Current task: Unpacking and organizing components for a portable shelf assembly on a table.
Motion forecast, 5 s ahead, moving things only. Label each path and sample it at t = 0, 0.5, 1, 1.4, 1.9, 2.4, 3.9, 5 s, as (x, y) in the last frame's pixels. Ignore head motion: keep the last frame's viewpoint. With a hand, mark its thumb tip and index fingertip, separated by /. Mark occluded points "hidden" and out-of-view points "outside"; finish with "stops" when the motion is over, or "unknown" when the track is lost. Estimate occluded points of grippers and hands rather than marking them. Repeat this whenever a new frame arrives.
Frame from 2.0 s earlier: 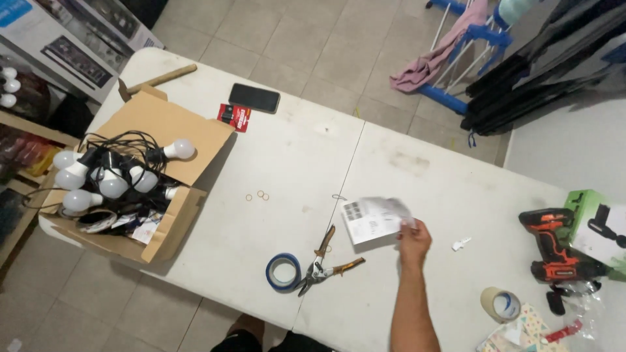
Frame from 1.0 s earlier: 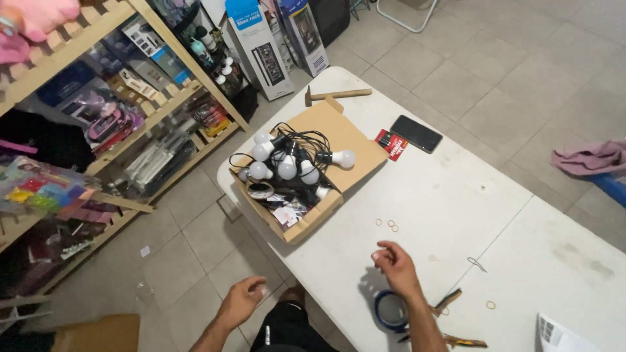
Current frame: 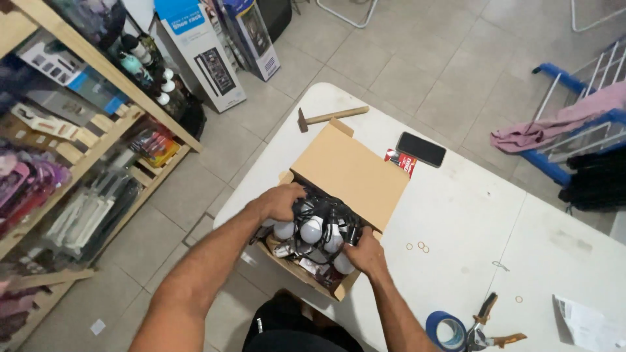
cardboard box with hinged lid: (331, 210) (333, 207) (328, 197) stops
left hand: (293, 214)/(310, 198) (302, 217)/(317, 197) (308, 241)/(324, 218) (278, 249)/(285, 214) (289, 226)/(301, 199) (304, 265)/(318, 243) (326, 229)/(339, 205) (335, 244)/(348, 217)
right hand: (340, 241)/(356, 234) (341, 267)/(361, 249) (328, 232)/(344, 211) (322, 264)/(343, 241) (301, 281)/(320, 260) (330, 281)/(344, 261) (372, 266)/(375, 258) (367, 242)/(371, 243)

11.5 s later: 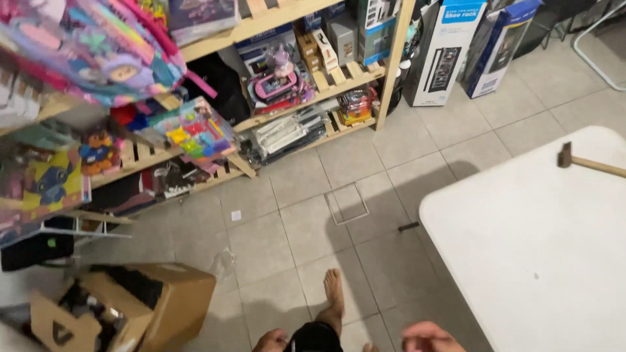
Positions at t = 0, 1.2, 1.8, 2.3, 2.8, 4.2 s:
bagged shelf kit with cartoon-print fabric: hidden hidden hidden (289, 140) (305, 140) (406, 157)
stack of bagged white shelf parts and rods: (287, 134) (287, 134) (306, 143) (315, 135) (324, 141) (477, 110)
left hand: (286, 340)/(286, 336) (271, 161)/(269, 158) (270, 164)/(273, 152) (292, 149)/(293, 141) (302, 138)/(301, 131) (388, 166)/(393, 159)
right hand: (434, 334)/(407, 328) (293, 146)/(302, 149) (293, 154)/(293, 157) (299, 150)/(301, 154) (301, 156)/(300, 158) (412, 187)/(395, 175)

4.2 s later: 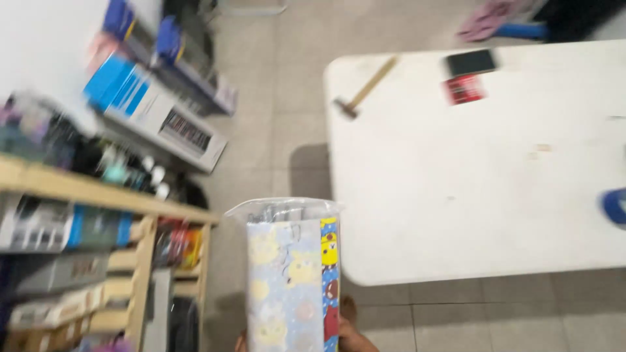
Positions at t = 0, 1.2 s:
stack of bagged white shelf parts and rods: (289, 208) (550, 239)

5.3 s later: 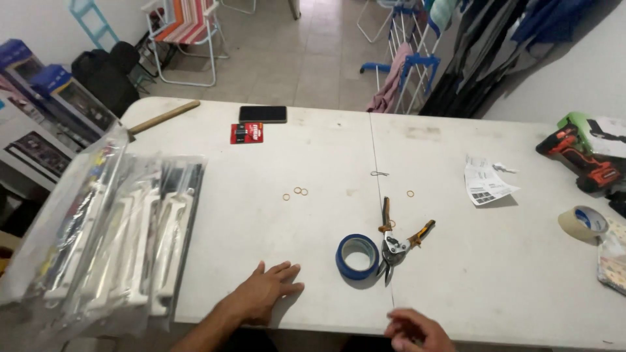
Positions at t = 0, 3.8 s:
bagged shelf kit with cartoon-print fabric: (73, 220) (305, 260)
left hand: (266, 318)/(301, 288) (165, 305)/(153, 261)
right hand: (388, 332)/(387, 305) (317, 283)/(324, 272)

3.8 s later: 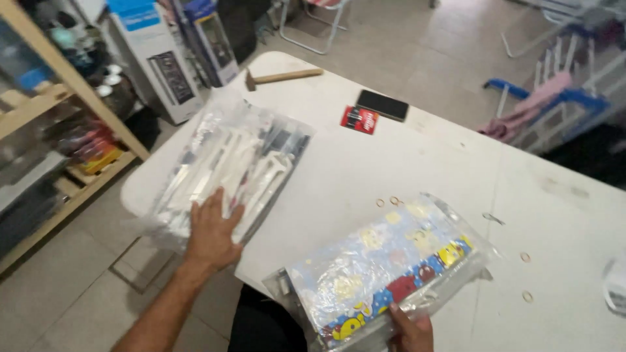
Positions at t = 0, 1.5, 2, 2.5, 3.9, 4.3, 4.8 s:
wooden-handled hammer: (282, 77) (282, 77) (292, 81) (370, 58) outside stops
bagged shelf kit with cartoon-print fabric: (386, 274) (404, 246) (404, 246) (404, 246) (371, 259) (355, 309) (353, 296)
left hand: (237, 250)/(242, 206) (305, 101)/(303, 90) (290, 75)/(286, 75) (364, 57)/(373, 52) (324, 254)/(349, 241) (325, 269)/(340, 265) (289, 257)/(289, 220)

